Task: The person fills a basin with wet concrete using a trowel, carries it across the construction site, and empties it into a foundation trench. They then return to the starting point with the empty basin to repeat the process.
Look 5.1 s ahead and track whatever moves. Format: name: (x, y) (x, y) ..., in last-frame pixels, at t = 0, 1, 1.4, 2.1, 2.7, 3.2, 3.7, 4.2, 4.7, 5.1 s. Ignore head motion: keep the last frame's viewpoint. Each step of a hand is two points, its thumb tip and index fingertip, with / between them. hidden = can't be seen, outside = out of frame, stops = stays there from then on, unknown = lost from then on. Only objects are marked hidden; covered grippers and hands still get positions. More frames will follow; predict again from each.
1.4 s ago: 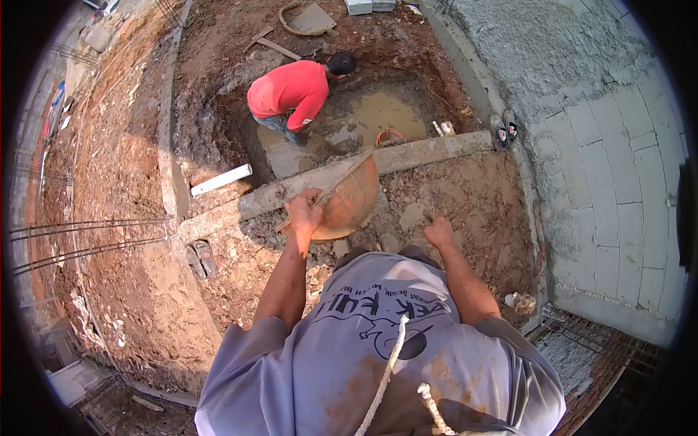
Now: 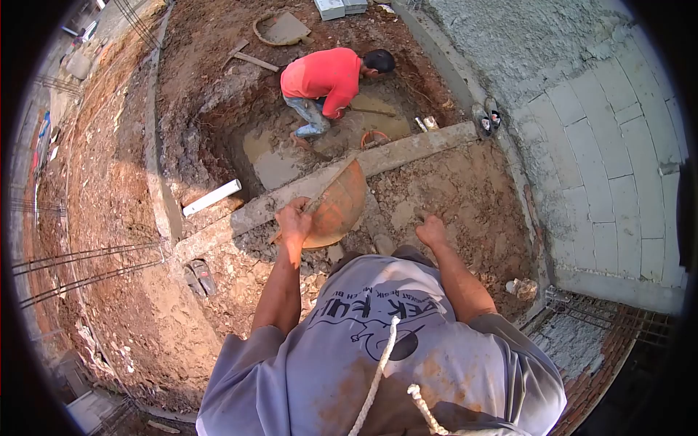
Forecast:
mud-stained orange basin: (335, 206) (335, 206) (337, 205) (357, 203) (357, 249) (346, 306) (362, 334) (354, 343) (355, 342) (356, 353)
left hand: (311, 207)/(311, 204) (311, 208)/(308, 207) (311, 208)/(312, 205) (333, 216)/(329, 214) (339, 264)/(334, 261) (334, 324)/(329, 324) (349, 351)/(350, 352) (344, 360)/(347, 361) (347, 361)/(350, 362) (354, 369)/(354, 369)
right hand: (423, 228)/(421, 217) (424, 226)/(423, 216) (427, 224)/(425, 212) (444, 213)/(447, 209) (450, 211)/(449, 204) (457, 220)/(458, 214) (459, 236)/(456, 227) (454, 234)/(446, 226) (447, 224)/(440, 216) (451, 236)/(446, 223)

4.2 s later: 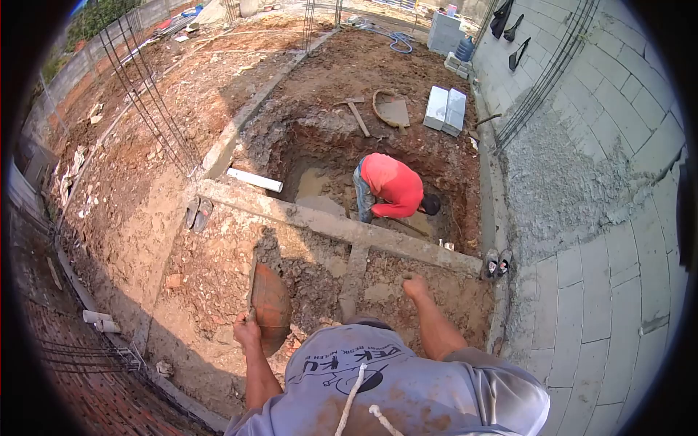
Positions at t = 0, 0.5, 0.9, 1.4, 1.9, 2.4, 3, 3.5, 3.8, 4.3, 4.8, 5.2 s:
mud-stained orange basin: (270, 305) (271, 304) (264, 314) (261, 325) (269, 314) (272, 311) (273, 309) (278, 303) stops
left hand: (252, 309)/(252, 314) (253, 313)/(253, 317) (250, 325)/(250, 329) (244, 332)/(247, 337) (252, 319)/(253, 323) (253, 315)/(254, 319) (253, 312)/(254, 316) (256, 307)/(257, 309) (255, 308)/(255, 311) (255, 306)/(256, 310) stops
right hand: (406, 283)/(403, 276) (404, 273)/(404, 267) (401, 277)/(404, 270) (397, 276)/(395, 270) (404, 286)/(402, 278) (410, 286)/(407, 279) (410, 290)/(408, 286) (409, 292)/(409, 288) stops

